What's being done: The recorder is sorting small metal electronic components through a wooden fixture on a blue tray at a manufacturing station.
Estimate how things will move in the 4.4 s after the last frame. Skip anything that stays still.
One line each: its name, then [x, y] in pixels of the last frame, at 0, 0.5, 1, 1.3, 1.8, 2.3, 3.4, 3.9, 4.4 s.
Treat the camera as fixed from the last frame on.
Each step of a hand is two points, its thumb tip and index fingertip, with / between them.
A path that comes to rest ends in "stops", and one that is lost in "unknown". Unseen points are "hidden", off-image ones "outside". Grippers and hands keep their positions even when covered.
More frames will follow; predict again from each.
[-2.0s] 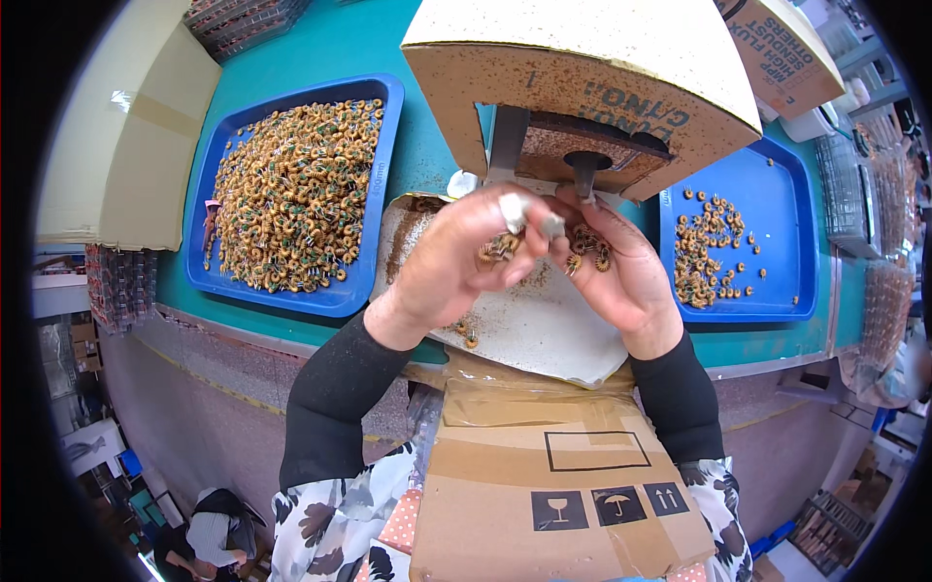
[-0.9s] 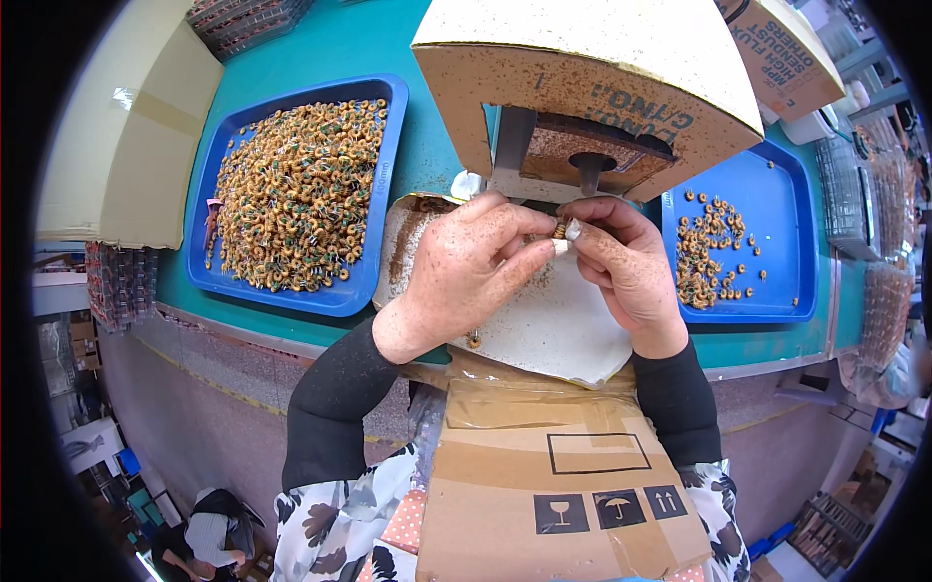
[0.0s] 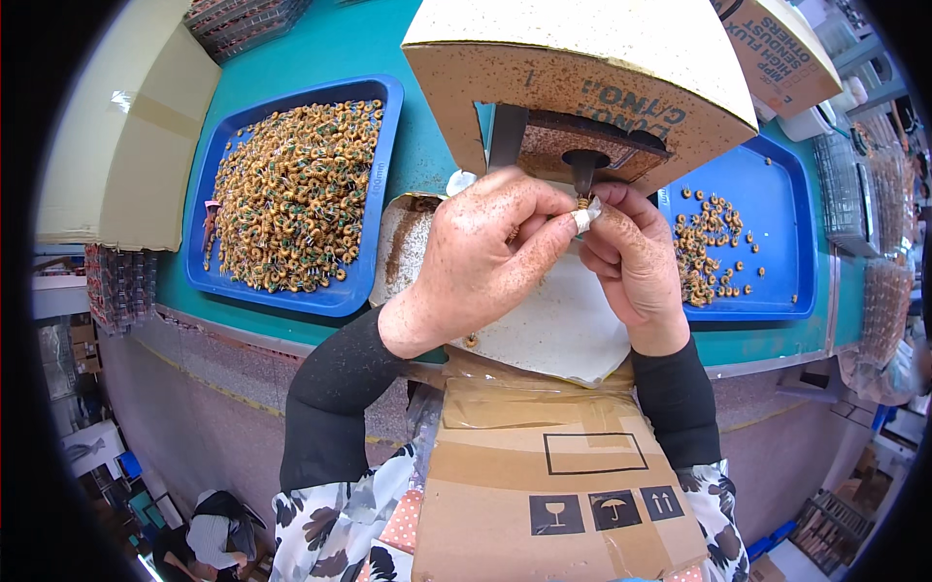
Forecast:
small copper-wound ring coil: hidden hidden hidden hidden hidden hidden [561, 218] [578, 209] [580, 199]
left hand: [568, 227]/[565, 213] [569, 231]/[566, 218] [563, 228]/[559, 217] [563, 220]/[554, 212] [566, 231]/[550, 223] [532, 217]/[546, 212] [550, 242]/[547, 223] [568, 235]/[567, 219] [566, 223]/[566, 211]
right hand: [596, 210]/[588, 196] [599, 209]/[590, 196] [592, 211]/[583, 196] [592, 208]/[586, 194] [590, 213]/[581, 200] [601, 198]/[559, 181] [578, 217]/[571, 205] [594, 213]/[584, 199] [598, 204]/[586, 195]

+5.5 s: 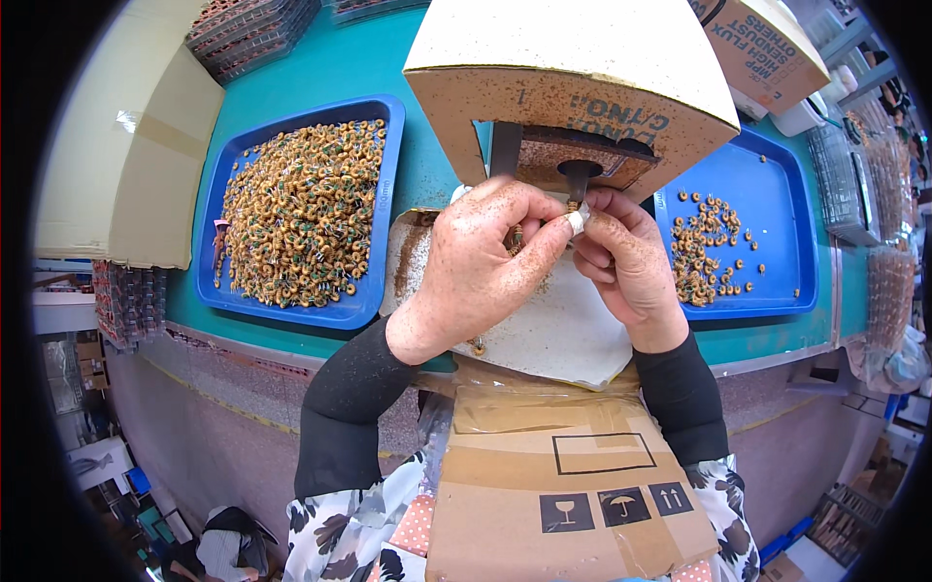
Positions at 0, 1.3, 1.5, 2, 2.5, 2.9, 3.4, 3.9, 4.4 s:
handful of copper-wound ring coils: [514, 239] [495, 230] hidden hidden hidden [513, 241] [510, 238] stops
small copper-wound ring coil: hidden hidden hidden [569, 224] [578, 216] [580, 208] [573, 215] [574, 206] [569, 219]
left hand: [560, 230]/[555, 221] [545, 235]/[533, 227] [546, 231]/[539, 224] [557, 247]/[555, 230] [566, 238]/[567, 223] [565, 232]/[564, 221] [560, 237]/[555, 227] stops
right hand: [589, 212]/[580, 203] [582, 214]/[550, 197] [571, 233]/[560, 208] [583, 224]/[573, 206] [593, 219]/[583, 208] [596, 214]/[587, 202] [587, 218]/[580, 209] [589, 215]/[582, 205] [586, 223]/[575, 211]

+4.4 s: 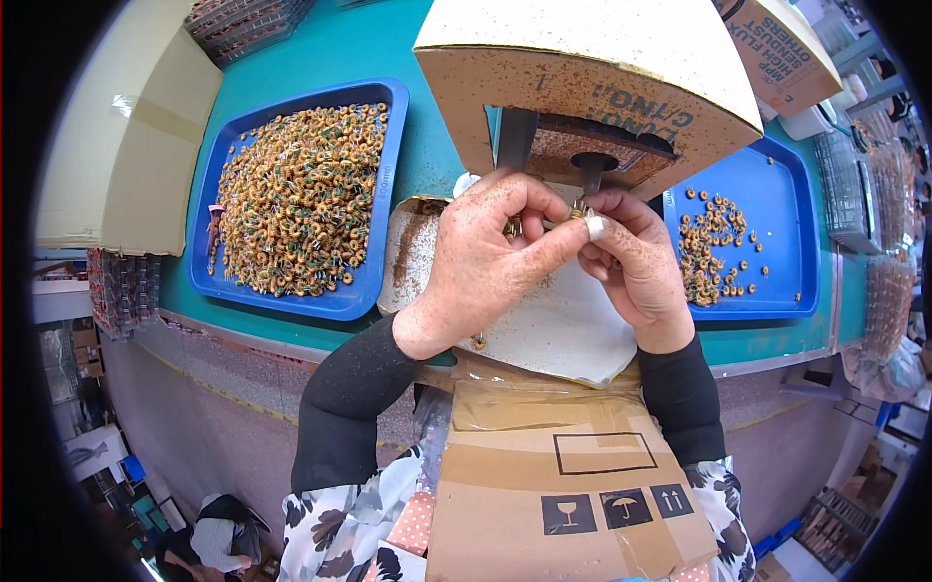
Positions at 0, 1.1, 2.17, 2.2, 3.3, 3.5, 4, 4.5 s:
handful of copper-wound ring coils: [513, 228] [521, 254] [513, 252] [514, 251] [523, 233] [523, 237] [518, 244] [520, 231]
small copper-wound ring coil: hidden hidden [571, 223] [572, 222] [588, 201] [588, 203] [583, 209] [583, 199]
left hand: [576, 229]/[557, 223] [554, 255]/[545, 234] [557, 244]/[556, 225] [557, 244]/[558, 224] [573, 224]/[569, 211] [573, 228]/[570, 214] [568, 232]/[564, 220] [569, 223]/[562, 214]
right hand: [595, 218]/[583, 204] [572, 228]/[556, 222] [587, 226]/[572, 202] [588, 225]/[574, 203] [604, 210]/[593, 196] stops

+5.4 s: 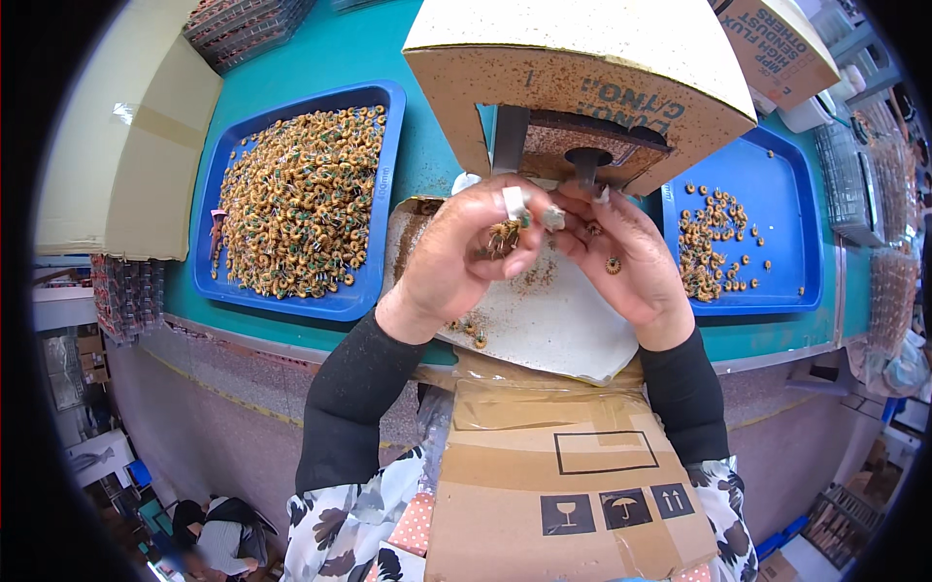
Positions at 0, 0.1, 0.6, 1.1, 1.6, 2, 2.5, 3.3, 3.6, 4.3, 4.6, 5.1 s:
handful of copper-wound ring coils: [504, 237] [515, 256] [528, 251] [500, 245] [512, 246] [519, 241] [518, 237] [519, 223] [518, 232] [509, 232] [528, 248] [504, 238]
small bunch of ring coils: [603, 247] [599, 248] [581, 234] hidden hidden hidden hidden hidden hidden hidden hidden hidden
small copper-wound ring coil: hidden hidden hidden [573, 211] [582, 217] [586, 205] [586, 202] [584, 195] [583, 198] hidden hidden hidden
small copper-wound ring coil: hidden hidden hidden hidden hidden hidden hidden hidden hidden hidden [579, 245] [564, 217]
left hand: [524, 207]/[548, 216] [540, 217]/[565, 227] [577, 269]/[560, 254] [555, 237]/[548, 216] [565, 238]/[567, 220] [572, 229]/[574, 213] [574, 228]/[570, 214] [568, 218]/[562, 208] [569, 226]/[559, 216] [560, 228]/[557, 225] [570, 259]/[558, 242] [550, 241]/[542, 221]
right hand: [602, 199]/[570, 187] [609, 190]/[565, 183] [609, 188]/[559, 188] [587, 212]/[574, 196] [598, 215]/[583, 197] [599, 209]/[588, 198] [601, 207]/[593, 195] [596, 203]/[589, 193] [599, 204]/[590, 197] [603, 198]/[555, 178] [595, 198]/[547, 186] [577, 221]/[573, 203]

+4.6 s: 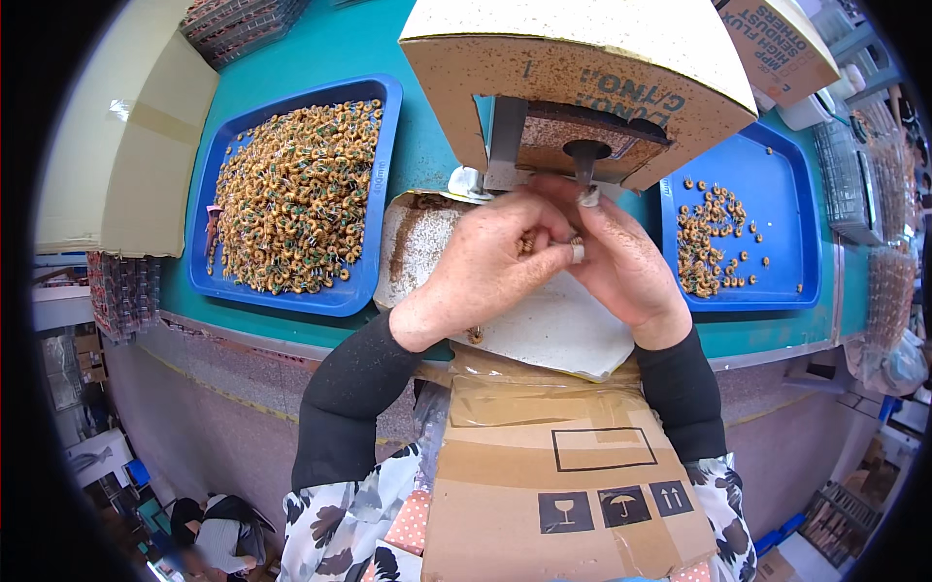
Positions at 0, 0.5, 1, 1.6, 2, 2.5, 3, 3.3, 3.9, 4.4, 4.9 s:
handful of copper-wound ring coils: [526, 243] [501, 232] [516, 238] [520, 221] [517, 227] [513, 228] [517, 216] [520, 216] [452, 237] hidden hidden
small copper-wound ring coil: [577, 240] [561, 212] [583, 204] [586, 190] [585, 196] [579, 195] [580, 188] [581, 186] hidden hidden hidden
left hand: [568, 254]/[555, 237] [548, 235]/[540, 215] [568, 228]/[571, 211] [570, 212]/[569, 201] [571, 222]/[566, 209] [562, 220]/[554, 210] [565, 211]/[558, 203] [569, 210]/[558, 204] [497, 224]/[478, 224] [304, 192]/[295, 199] [264, 246]/[253, 229]
right hand: [593, 192]/[544, 180] [575, 216]/[571, 197] [596, 203]/[584, 194] [599, 196]/[590, 183] [600, 199]/[590, 189] [591, 202]/[582, 190] [593, 196]/[585, 187] [595, 195]/[587, 186] [657, 216]/[650, 201] [768, 251]/[773, 257] [760, 207]/[762, 205]

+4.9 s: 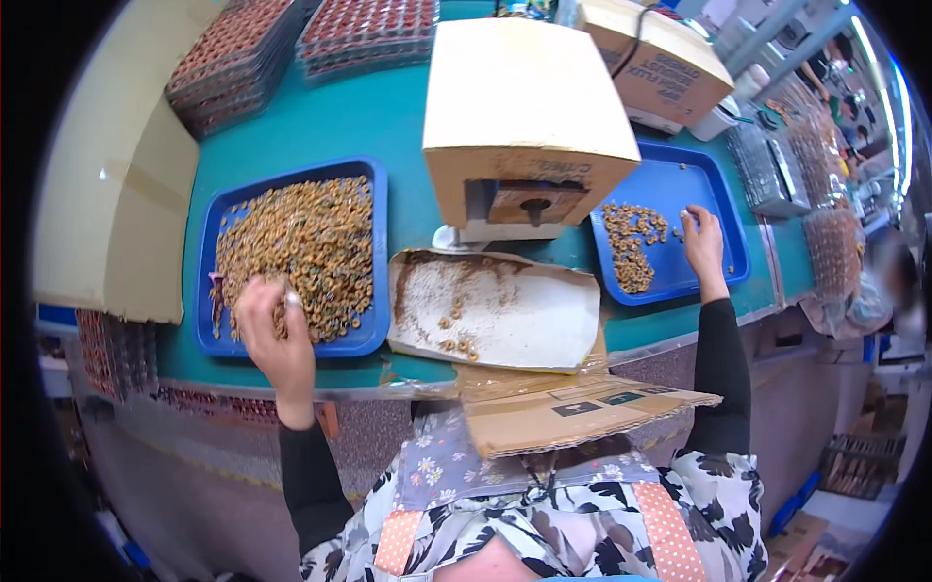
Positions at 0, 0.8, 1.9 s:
left hand: [289, 300]/[281, 286] [429, 317]/[429, 305] [394, 331]/[392, 323]
right hand: [681, 214]/[684, 212] [707, 248]/[710, 249] [627, 195]/[626, 189]

